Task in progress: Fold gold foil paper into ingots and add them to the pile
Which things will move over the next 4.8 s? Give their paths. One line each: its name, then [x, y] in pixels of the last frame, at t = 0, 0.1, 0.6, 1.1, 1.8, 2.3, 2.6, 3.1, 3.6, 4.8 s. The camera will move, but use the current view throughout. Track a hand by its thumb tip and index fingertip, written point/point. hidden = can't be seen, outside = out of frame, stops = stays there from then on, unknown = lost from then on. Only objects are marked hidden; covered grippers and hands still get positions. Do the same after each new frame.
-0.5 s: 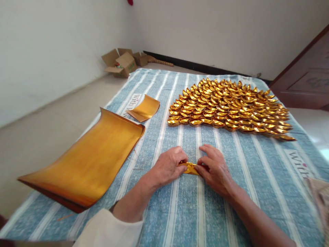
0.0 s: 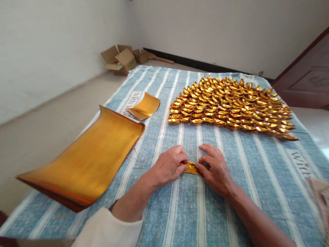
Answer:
left hand: [186, 166]/[186, 168] [186, 167]/[186, 169] [187, 166]/[187, 169] [185, 168]/[186, 170] [185, 174]/[186, 171] [184, 170]/[185, 174] [184, 166]/[184, 171] stops
right hand: [198, 163]/[199, 167] [198, 163]/[199, 167] [198, 162]/[199, 166] [198, 161]/[198, 166] [199, 166]/[200, 171] [199, 163]/[200, 168] [198, 161]/[199, 166] [198, 160]/[198, 165] [196, 160]/[198, 165] [193, 164]/[191, 165]

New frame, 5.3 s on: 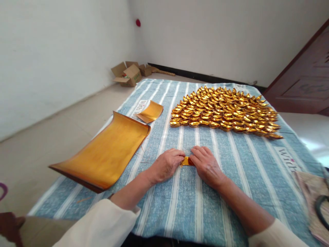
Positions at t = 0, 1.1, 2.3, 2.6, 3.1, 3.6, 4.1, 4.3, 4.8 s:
left hand: [182, 161]/[185, 164] [188, 181]/[191, 164] [187, 184]/[184, 161] [186, 184]/[181, 161] [194, 185]/[192, 161] [190, 167]/[189, 163] [187, 160]/[185, 163] [188, 161]/[186, 165] [189, 164]/[189, 167]

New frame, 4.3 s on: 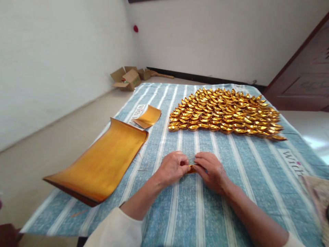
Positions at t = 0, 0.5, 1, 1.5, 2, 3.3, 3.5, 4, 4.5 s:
folded gold foil piece: [191, 169] [191, 169] [194, 168] [195, 162] [187, 163] stops
left hand: [188, 167]/[186, 172] [189, 171]/[189, 175] [192, 168]/[191, 174] [189, 158]/[189, 163] [187, 168]/[189, 168] [189, 177]/[189, 171] [188, 177]/[189, 171] [184, 175]/[188, 171] [185, 173]/[189, 160]
right hand: [195, 165]/[193, 166] [196, 169]/[194, 173] [195, 170]/[195, 170] [201, 166]/[199, 170] [188, 184]/[186, 189] [191, 181]/[185, 181] [191, 177]/[187, 180] [191, 172]/[191, 178] [190, 171]/[191, 177]

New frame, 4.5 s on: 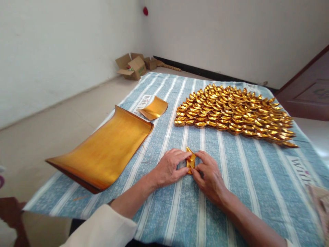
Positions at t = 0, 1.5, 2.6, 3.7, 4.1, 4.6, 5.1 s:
left hand: [188, 170]/[194, 157] [189, 167]/[194, 157] [191, 169]/[193, 159] [188, 153]/[189, 151] [191, 156]/[193, 157] stops

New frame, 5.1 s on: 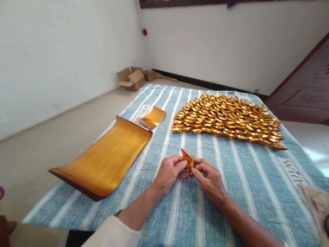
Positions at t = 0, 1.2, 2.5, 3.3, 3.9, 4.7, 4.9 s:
folded gold foil piece: [189, 163] [190, 162] [189, 161] [192, 172] [188, 174] [188, 172] [188, 170]
left hand: [189, 163]/[191, 162] [192, 166]/[193, 165] [190, 162]/[192, 160] [190, 172]/[194, 169] [188, 173]/[193, 166] stops
right hand: [193, 169]/[192, 176] [193, 171]/[189, 173] [194, 170]/[194, 163] [196, 171]/[192, 173] [191, 180]/[186, 179] [191, 178]/[187, 178] [191, 176]/[187, 175]

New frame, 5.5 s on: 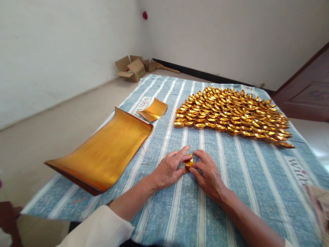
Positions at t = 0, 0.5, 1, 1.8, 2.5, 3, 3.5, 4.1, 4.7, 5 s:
left hand: [185, 169]/[191, 148] [182, 168]/[190, 144] [187, 164]/[188, 145] [186, 163]/[188, 147] [185, 164]/[188, 149] [185, 163]/[189, 149] [184, 163]/[189, 150] [184, 164]/[189, 150] [184, 163]/[188, 149] [182, 157]/[186, 144]

